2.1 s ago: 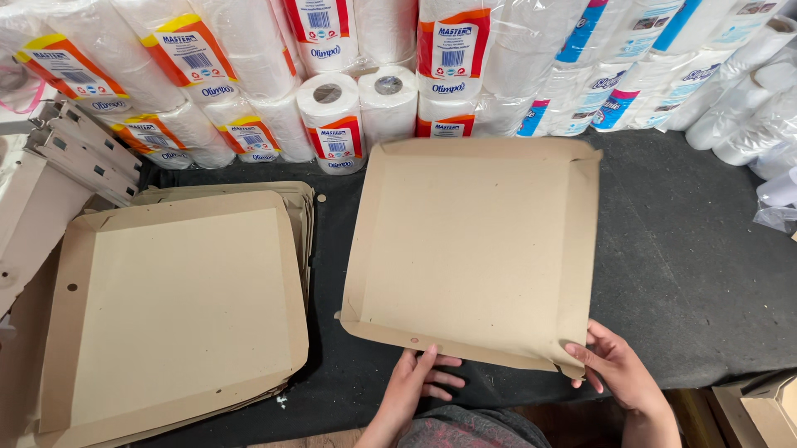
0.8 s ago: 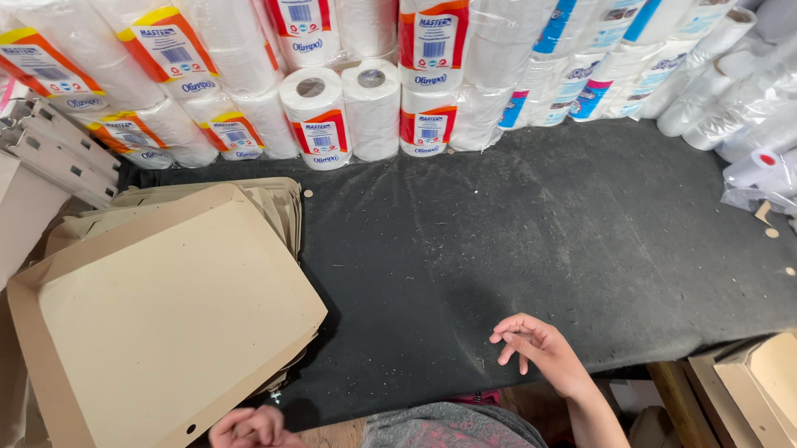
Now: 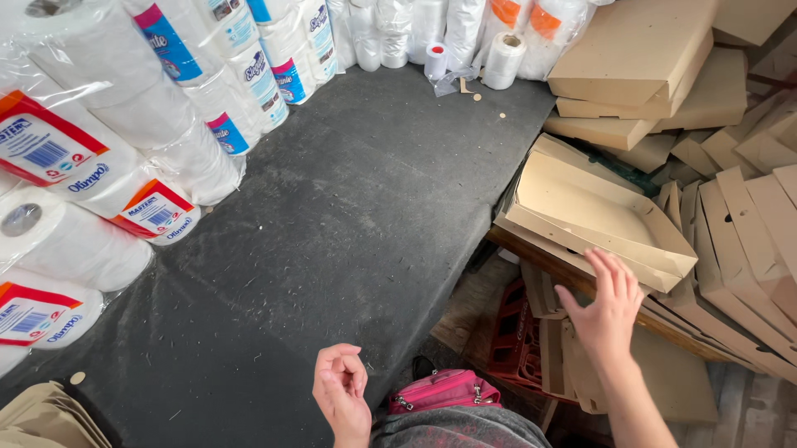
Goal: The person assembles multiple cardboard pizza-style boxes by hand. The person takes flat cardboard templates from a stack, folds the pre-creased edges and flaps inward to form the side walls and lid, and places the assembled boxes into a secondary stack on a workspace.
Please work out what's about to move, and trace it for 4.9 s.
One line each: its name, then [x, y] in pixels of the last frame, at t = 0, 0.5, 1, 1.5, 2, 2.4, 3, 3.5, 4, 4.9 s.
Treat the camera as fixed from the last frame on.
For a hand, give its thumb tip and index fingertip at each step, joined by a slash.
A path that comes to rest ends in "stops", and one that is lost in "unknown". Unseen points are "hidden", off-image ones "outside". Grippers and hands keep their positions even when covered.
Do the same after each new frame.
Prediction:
folded brown cardboard box tray: [598, 214] [644, 226] [673, 160] [459, 136] [449, 135] [449, 135] [449, 135] hidden hidden hidden
folded brown cardboard box tray: [548, 234] [548, 234] [548, 234] [548, 234] [548, 234] [626, 236] [485, 100] [451, 134] stops
folded brown cardboard box tray: hidden hidden hidden hidden hidden [574, 230] [574, 230] [574, 230] [592, 226] [642, 88]
left hand: [325, 370]/[359, 355] [340, 352]/[370, 344] [339, 353]/[367, 345] [300, 406]/[329, 384] [300, 387]/[330, 369] [316, 369]/[344, 357] [296, 400]/[325, 383] [300, 400]/[326, 384] [302, 391]/[327, 378] [305, 389]/[329, 376]
right hand: [558, 290]/[587, 253] [622, 267]/[643, 241] [686, 218]/[710, 199] [453, 175]/[426, 165] [502, 245]/[531, 204] [617, 245]/[630, 248] [535, 164]/[511, 166] [484, 208]/[498, 200] [525, 255]/[561, 221] [664, 190]/[672, 165]

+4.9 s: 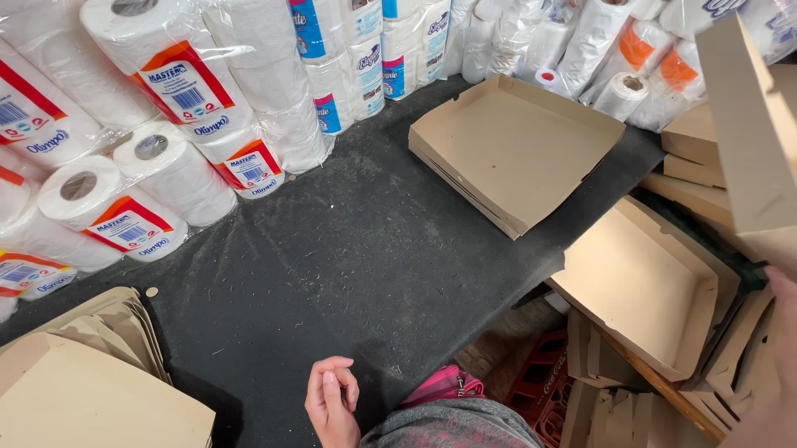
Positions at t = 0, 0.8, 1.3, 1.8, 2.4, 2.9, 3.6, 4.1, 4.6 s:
folded brown cardboard box tray: [753, 139] [529, 145] [529, 145] [529, 145] [529, 145] [529, 145] [529, 145] [529, 145] hidden
folded brown cardboard box tray: [639, 281] [639, 281] [645, 275] [650, 272] [653, 278] [642, 316] [722, 144] [591, 133] [570, 130]
right hand: [751, 254]/[765, 229] [630, 212]/[639, 171] [629, 290]/[638, 298] [629, 294]/[637, 297] [636, 322]/[636, 325] [598, 318]/[601, 319] [762, 198]/[757, 192] [624, 178]/[620, 183] [581, 195]/[616, 178]

